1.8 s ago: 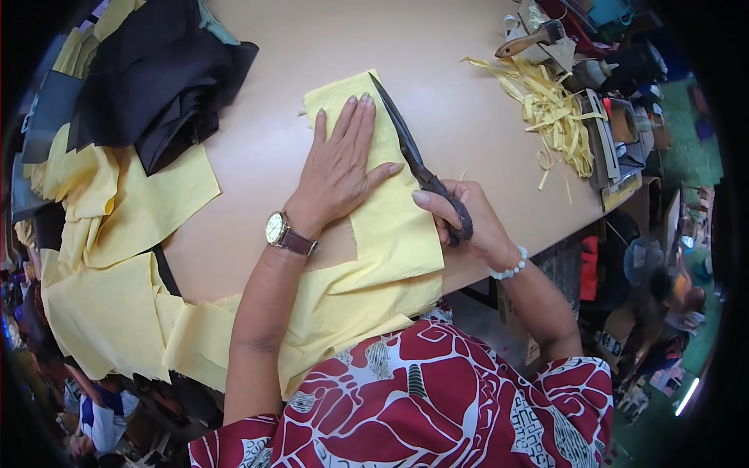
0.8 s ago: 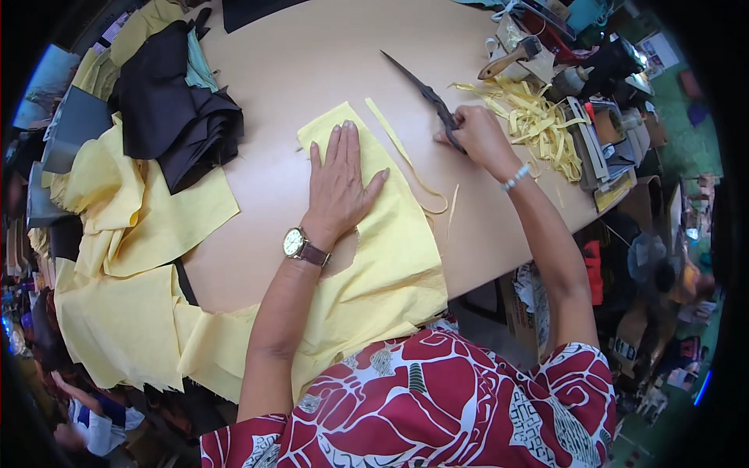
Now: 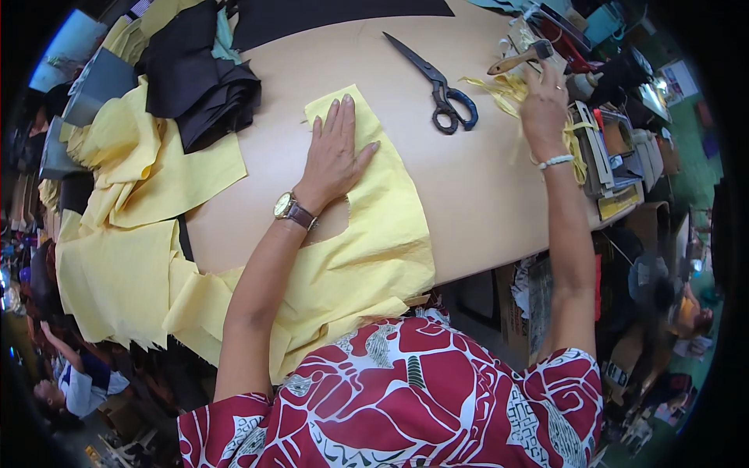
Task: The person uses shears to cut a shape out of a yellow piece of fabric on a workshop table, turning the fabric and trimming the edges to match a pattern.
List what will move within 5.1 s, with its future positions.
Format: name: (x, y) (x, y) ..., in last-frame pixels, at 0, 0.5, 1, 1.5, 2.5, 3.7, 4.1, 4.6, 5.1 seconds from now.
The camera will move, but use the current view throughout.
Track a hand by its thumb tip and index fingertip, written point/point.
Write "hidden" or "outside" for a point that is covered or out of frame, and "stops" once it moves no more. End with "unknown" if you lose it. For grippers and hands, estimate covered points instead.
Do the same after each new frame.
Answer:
large black shears: (438, 81) (438, 81) (438, 81) (438, 81) (432, 87) (449, 267) (452, 268) (456, 271) (444, 259)
large yellow fabric piece: (369, 263) (339, 270) (345, 251) (188, 255) (219, 211) stops
left hand: (374, 144)/(348, 99) (201, 307)/(160, 306) (248, 317)/(236, 310) (39, 211)/(35, 194) (383, 198)/(381, 176) (397, 230)/(410, 213) (398, 231)/(410, 213) (397, 231)/(409, 214) (398, 238)/(415, 220)
right hand: (525, 88)/(519, 73) (340, 116)/(342, 106) (391, 78)/(397, 77) (351, 115)/(361, 101) (449, 121)/(454, 110) (454, 320)/(474, 316) (458, 318)/(480, 318) (465, 323)/(483, 321) (453, 307)/(467, 308)

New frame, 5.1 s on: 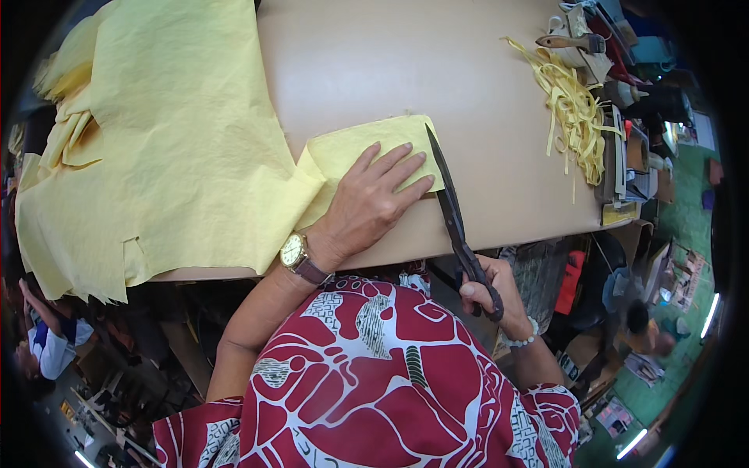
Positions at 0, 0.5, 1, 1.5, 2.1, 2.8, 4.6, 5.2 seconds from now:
large black shears: (456, 232) (455, 228) (496, 200) (549, 113) (549, 113) (549, 113) (549, 189) (429, 295)
large yellow fabric piece: (187, 140) (188, 138) (186, 139) (184, 98) (202, 106) (260, 11) (251, 66) (266, 84)
left hand: (403, 195)/(428, 178) (401, 201)/(429, 185) (404, 207)/(427, 189) (206, 141)/(179, 117) (139, 120)/(123, 128) unknown
right hand: (454, 286)/(465, 288) (450, 283)/(463, 285) (491, 237)/(494, 248) (473, 110)/(484, 90) (260, 42)/(231, 68) outside (520, 213)/(528, 215) (438, 338)/(451, 332)

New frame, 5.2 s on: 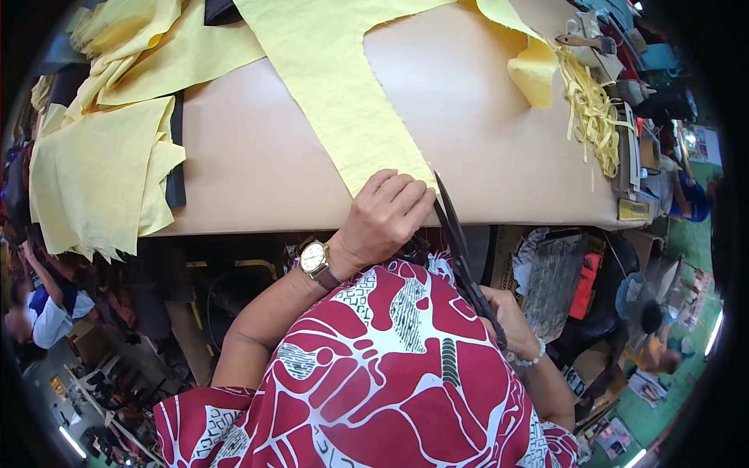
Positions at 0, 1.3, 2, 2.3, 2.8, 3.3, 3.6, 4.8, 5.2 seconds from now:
large black shears: (461, 260) (455, 244) (445, 219) (445, 224) (440, 211) (434, 203) (434, 204) (428, 182) (427, 184)
large yellow fabric piece: (322, 41) (320, 60) (323, 64) (324, 66) (321, 61) (320, 62) (319, 64) (317, 51) (320, 58)
left hand: (420, 208)/(428, 191) (416, 204)/(424, 190) (413, 208)/(420, 197) (413, 209)/(420, 197) (413, 210)/(420, 198) (415, 214)/(421, 201) (413, 217)/(422, 198) (388, 232)/(428, 184) (386, 233)/(426, 187)
right hand: (463, 318)/(476, 314) (462, 303)/(481, 306) (457, 287)/(471, 287) (455, 287)/(470, 291) (448, 281)/(467, 279) (443, 269)/(466, 268) (444, 270)/(469, 274) (447, 260)/(461, 259) (446, 265)/(462, 260)

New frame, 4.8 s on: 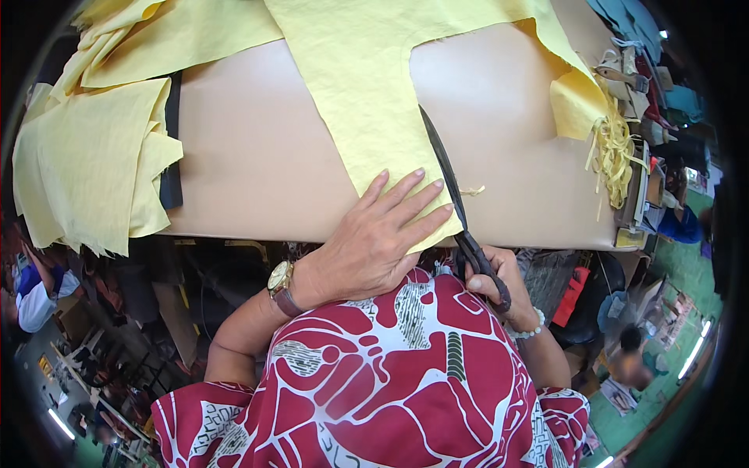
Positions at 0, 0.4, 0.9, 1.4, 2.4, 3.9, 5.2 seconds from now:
large black shears: (461, 218) (460, 219) (459, 219) (462, 224) (458, 209) (443, 205) (437, 205)
large yellow fabric piece: (351, 41) (353, 50) (353, 56) (354, 62) (354, 60) (358, 55) (386, 43)
left hand: (404, 249)/(452, 207) (402, 250)/(450, 210) (400, 252)/(449, 214) (402, 254)/(450, 219) (407, 264)/(453, 226) (403, 273)/(443, 248) (381, 283)/(431, 260)
right hand: (458, 282)/(470, 279) (457, 287)/(470, 280) (453, 287)/(468, 276) (454, 285)/(473, 280) (458, 266)/(467, 265) (437, 268)/(439, 268) (426, 259)/(422, 267)

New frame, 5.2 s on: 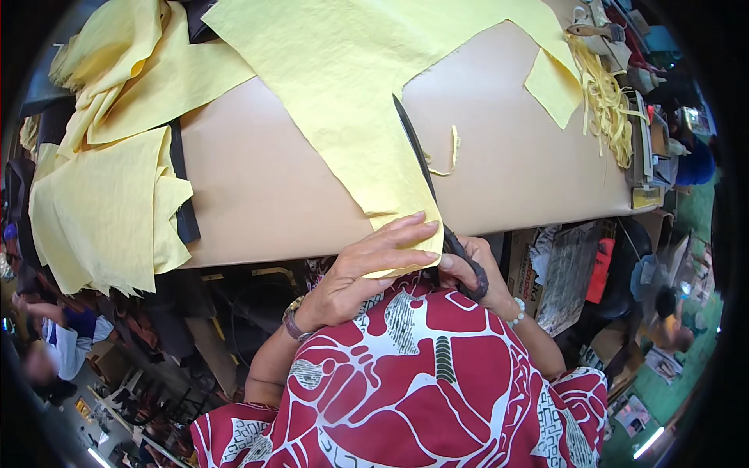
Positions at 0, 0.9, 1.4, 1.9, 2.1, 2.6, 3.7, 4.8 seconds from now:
large black shears: (434, 201) (434, 205) (434, 198) (441, 205) (442, 202) (459, 213) (462, 215) (474, 217)
large yellow fabric piece: (345, 58) (354, 35) (357, 35) (366, 52) (368, 53) (352, 66) (352, 84) (357, 82)
left hand: (387, 285)/(433, 255) (368, 126)/(365, 67) (377, 133)/(360, 58) (408, 158)/(368, 77) (411, 164)/(374, 84) (420, 136)/(418, 69) (433, 130)/(420, 79) (446, 125)/(435, 97)
right hand: (432, 256)/(431, 265) (433, 253)/(444, 268) (433, 249)/(436, 261) (444, 262)/(454, 270) (445, 259)/(453, 267) (460, 271)/(469, 279) (462, 272)/(467, 280) (461, 268)/(458, 279)

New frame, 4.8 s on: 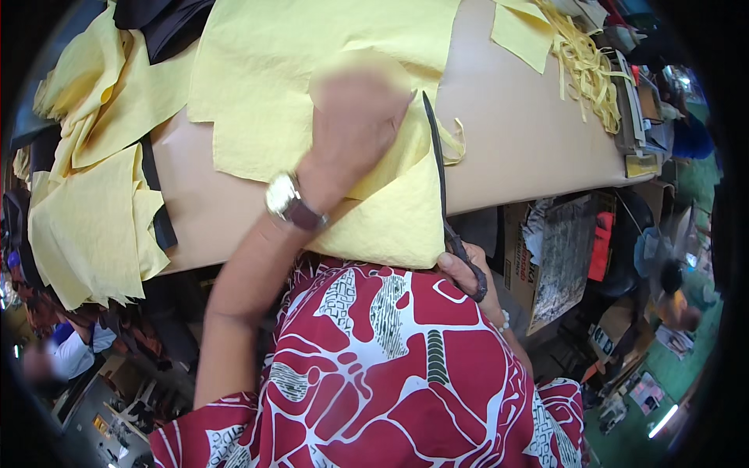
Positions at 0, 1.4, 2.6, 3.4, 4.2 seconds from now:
large black shears: (442, 197) (439, 195) (454, 160) (455, 161) (452, 172)
large yellow fabric piece: (304, 76) hidden (313, 107) (314, 109) (314, 113)
right hand: (433, 253)/(433, 264) (436, 251)/(437, 263) (472, 249)/(449, 250) (463, 262)/(439, 240) (443, 244)/(429, 236)

